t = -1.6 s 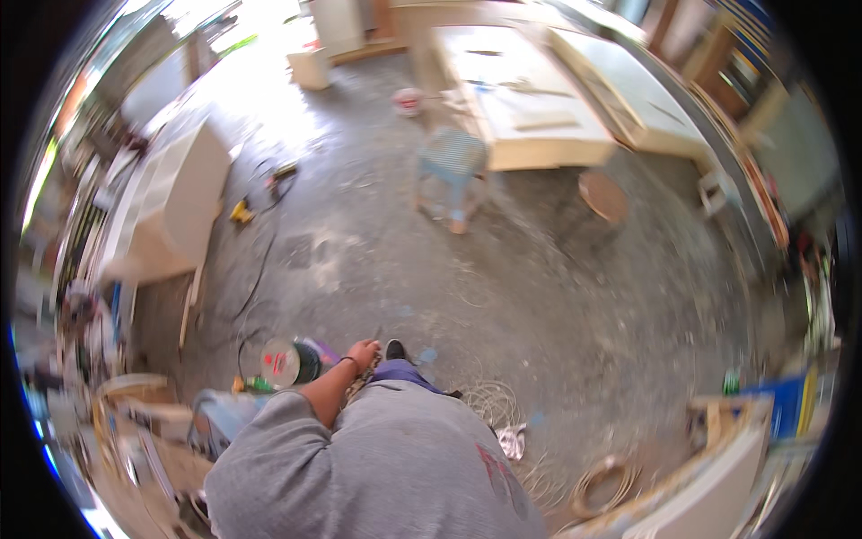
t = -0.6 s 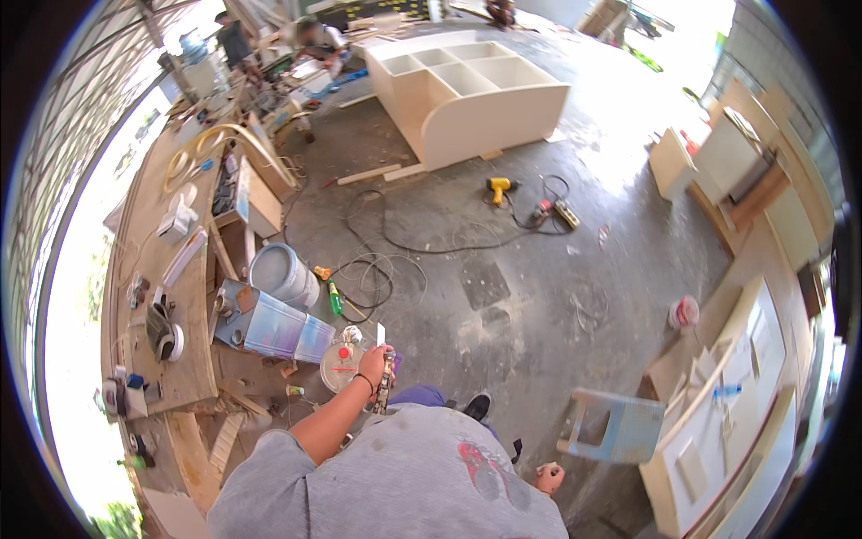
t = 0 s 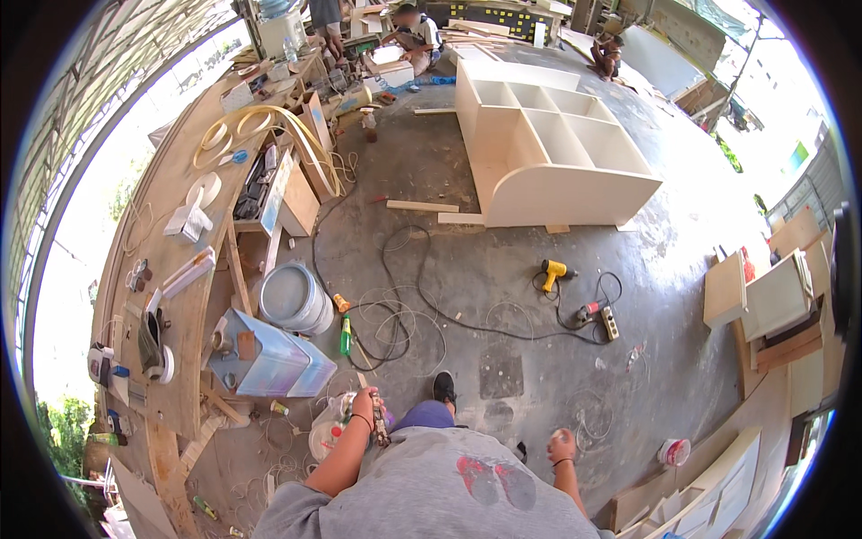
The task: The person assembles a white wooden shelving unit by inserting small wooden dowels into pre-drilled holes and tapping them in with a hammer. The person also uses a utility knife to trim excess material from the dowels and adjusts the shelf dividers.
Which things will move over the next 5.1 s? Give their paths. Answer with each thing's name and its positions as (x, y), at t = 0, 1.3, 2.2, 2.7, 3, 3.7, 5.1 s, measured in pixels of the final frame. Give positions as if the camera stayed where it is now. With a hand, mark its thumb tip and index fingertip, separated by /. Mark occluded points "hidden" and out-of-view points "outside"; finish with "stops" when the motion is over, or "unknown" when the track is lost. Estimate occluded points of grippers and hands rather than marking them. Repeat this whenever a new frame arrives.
small white edge-trimmer block: (562, 435) (504, 155) (519, 84) (526, 95) (493, 106) (441, 154) (466, 164)
red-handled hammer and flat metal blade bunch: (377, 414) (365, 226) (395, 98) (418, 88) (434, 83) (456, 161) (472, 179)
left hand: (366, 385)/(375, 389) (366, 203)/(367, 206) (403, 88)/(405, 92) (433, 89)/(428, 95) (446, 86)/(443, 91) (472, 154)/(471, 158) (461, 159)/(471, 161)
right hand: (552, 437)/(559, 428) (508, 153)/(505, 153) (523, 84)/(524, 86) (531, 97)/(531, 96) (498, 108)/(497, 109) (444, 152)/(442, 160) (465, 161)/(467, 168)

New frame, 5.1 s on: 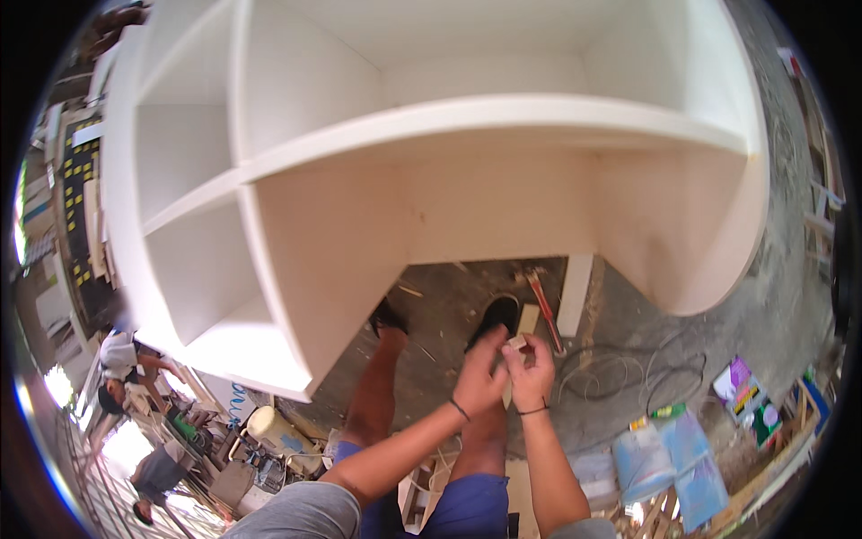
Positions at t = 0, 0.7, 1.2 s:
small white edge-trimmer block: (516, 345) (220, 144) (226, 99)
left hand: (503, 363)/(500, 327) (201, 131)/(230, 116) (216, 87)/(211, 89)
right hand: (506, 349)/(522, 335) (728, 120)/(749, 104) (724, 128)/(742, 107)

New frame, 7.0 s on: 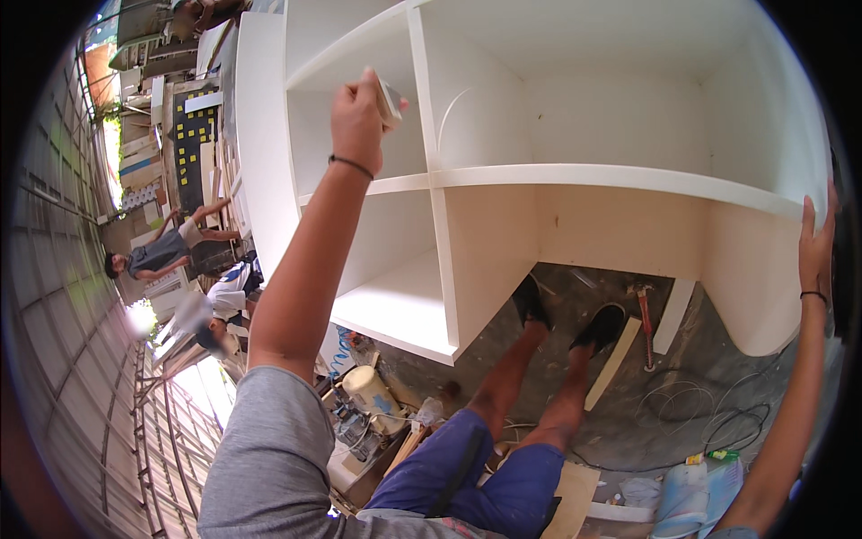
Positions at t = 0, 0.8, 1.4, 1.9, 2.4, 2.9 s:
small white edge-trimmer block: (388, 102) (443, 245) (425, 270) (409, 262) (448, 317) (452, 318)
left hand: (371, 70)/(378, 87) (475, 260)/(443, 230) (438, 263)/(428, 250) (397, 241)/(408, 235) (442, 288)/(460, 291) (439, 299)/(459, 305)

